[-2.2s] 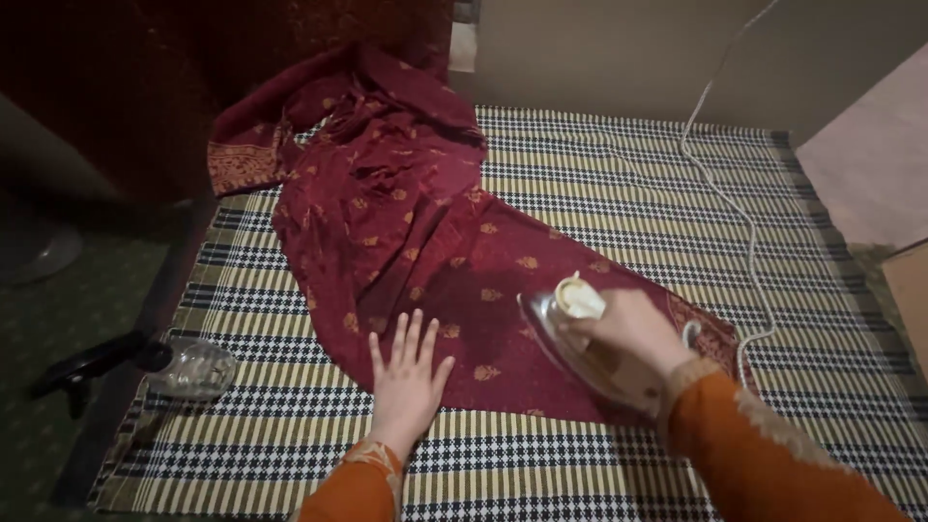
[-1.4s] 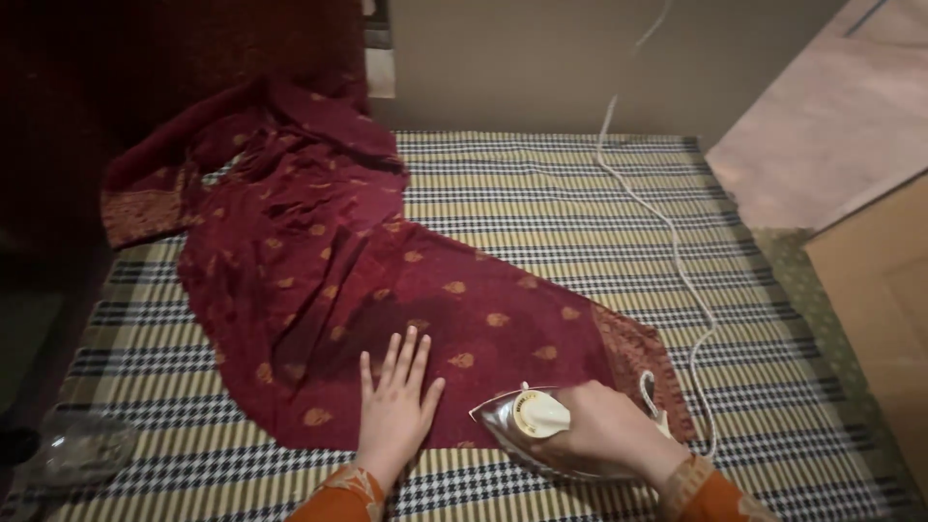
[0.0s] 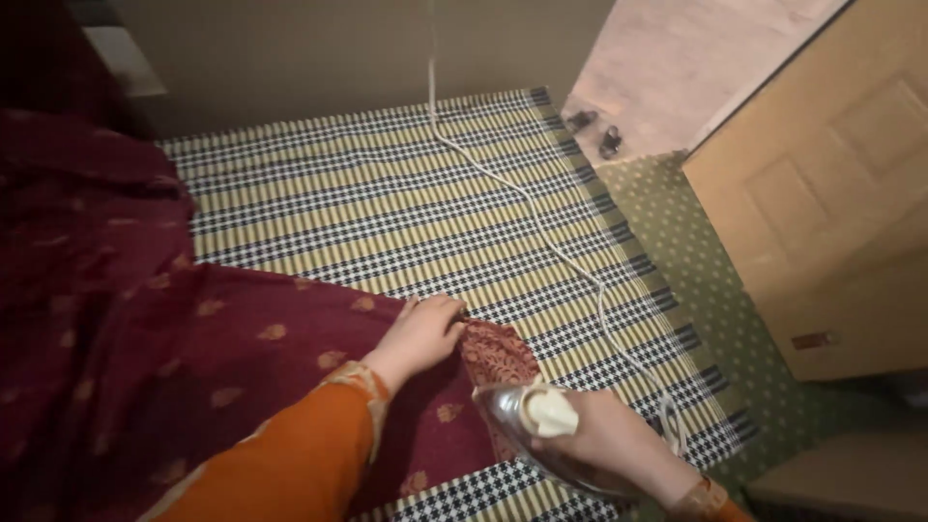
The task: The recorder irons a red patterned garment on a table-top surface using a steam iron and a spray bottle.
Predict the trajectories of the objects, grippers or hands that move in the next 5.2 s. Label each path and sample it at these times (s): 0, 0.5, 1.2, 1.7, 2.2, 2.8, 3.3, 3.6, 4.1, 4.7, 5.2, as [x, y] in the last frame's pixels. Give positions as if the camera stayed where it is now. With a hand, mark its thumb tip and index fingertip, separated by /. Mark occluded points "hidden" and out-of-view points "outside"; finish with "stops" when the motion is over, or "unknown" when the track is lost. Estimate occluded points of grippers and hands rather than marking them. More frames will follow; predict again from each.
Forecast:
white and chrome steam iron: [563, 442] [564, 421] [483, 446] [442, 361] [427, 459] [351, 369] [297, 486] [220, 437] outside outside [238, 475]
red garment with gold pattern: [152, 341] [161, 348] [132, 363] [132, 363] [153, 359] [162, 363] [140, 365] [138, 369] [156, 375] [140, 366] [140, 366]
left hand: [460, 325]/[460, 302] [486, 318]/[481, 310] [242, 459]/[224, 418] [221, 471]/[191, 435] outside outside outside/[50, 487] outside/[29, 515] outside outside outside
right hand: [537, 437]/[547, 404] [530, 398]/[546, 397] [444, 445]/[478, 421] [399, 332]/[435, 323] [382, 471]/[417, 428] [290, 343]/[338, 335] outside/[277, 455] [131, 462]/[194, 408] outside outside [162, 444]/[192, 448]

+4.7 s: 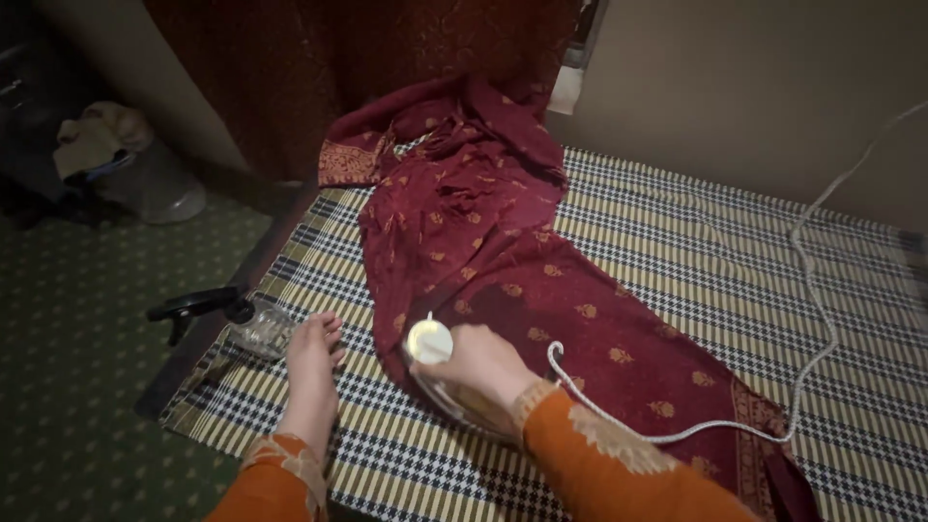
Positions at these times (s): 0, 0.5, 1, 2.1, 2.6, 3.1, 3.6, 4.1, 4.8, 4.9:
white and chrome steam iron: [467, 384] [559, 381] [557, 381] [689, 382] [638, 470] outside outside [767, 457] [707, 473] [687, 430]
left hand: [315, 316]/[335, 313] [430, 366]/[410, 325] [424, 358]/[407, 318] [484, 356]/[479, 314] [493, 361]/[492, 319] [539, 401]/[539, 355] [589, 438]/[578, 387] [548, 432]/[522, 389] [493, 376]/[484, 333] [478, 365]/[469, 322]
right hand: [416, 366]/[450, 358] [535, 327]/[532, 341] [544, 315]/[540, 343] [708, 316]/[710, 355] [640, 404]/[629, 433] [813, 515]/outside [783, 491]/[789, 510] [759, 384]/[752, 405] [669, 446]/[681, 434] [654, 397]/[669, 392]

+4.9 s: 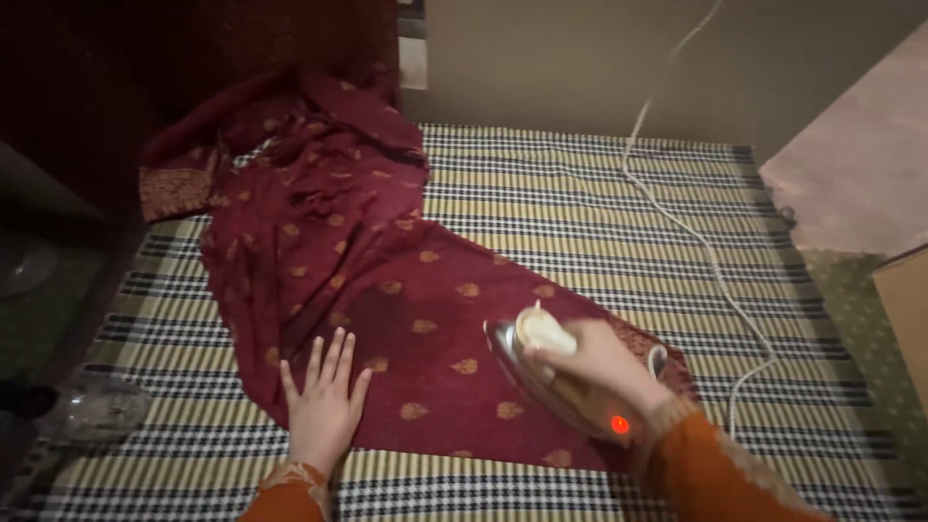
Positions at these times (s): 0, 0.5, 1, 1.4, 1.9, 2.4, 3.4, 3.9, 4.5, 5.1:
white and chrome steam iron: [568, 377] [501, 294] [482, 342] [481, 289] [418, 424] [518, 346] [622, 415] [652, 478] [708, 443] [794, 468]
left hand: [367, 375]/[347, 335] [334, 372]/[320, 331] [333, 373]/[319, 334] [331, 371]/[320, 334] [309, 361]/[308, 331] [322, 364]/[320, 334] [406, 359]/[403, 336] [496, 397]/[487, 363] [546, 427]/[532, 382] [553, 430]/[535, 386]
right hand: [532, 356]/[551, 346] [476, 252]/[487, 269] [457, 316]/[483, 314] [462, 238]/[479, 257] [383, 434]/[414, 416] [502, 306]/[519, 306] [611, 355]/[633, 368] [611, 445]/[636, 459] [669, 385]/[682, 385] [770, 410]/[794, 435]

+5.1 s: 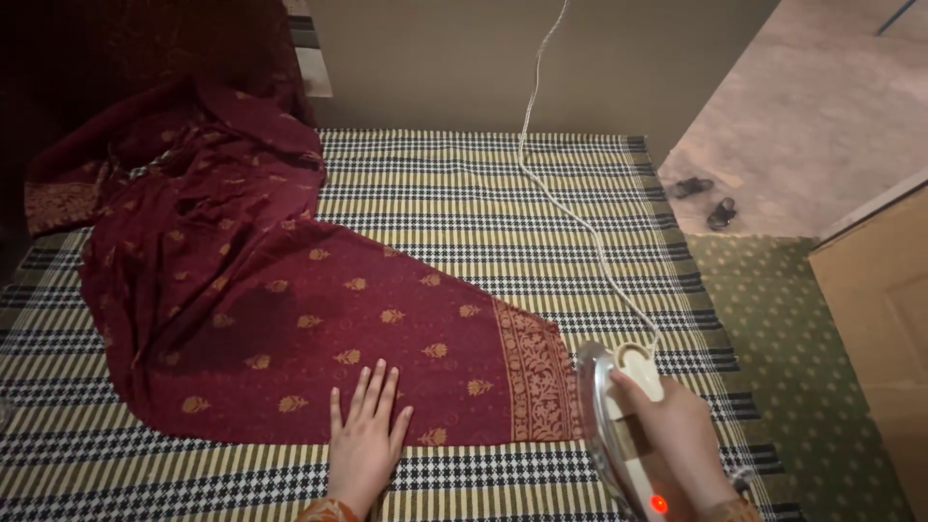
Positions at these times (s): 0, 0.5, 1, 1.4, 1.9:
white and chrome steam iron: [635, 432] [637, 340] [622, 341] stops
red garment with gold pattern: [261, 276] [261, 276] [254, 272] [253, 238] [294, 201]
left hand: [411, 411]/[393, 369] [280, 376]/[242, 349] [157, 344]/[134, 354] [186, 198]/[208, 205] [237, 217]/[260, 215]
right hand: [617, 378]/[650, 402] [622, 292]/[650, 275] [533, 382]/[567, 371] [592, 349]/[611, 314] [743, 501]/[744, 468]

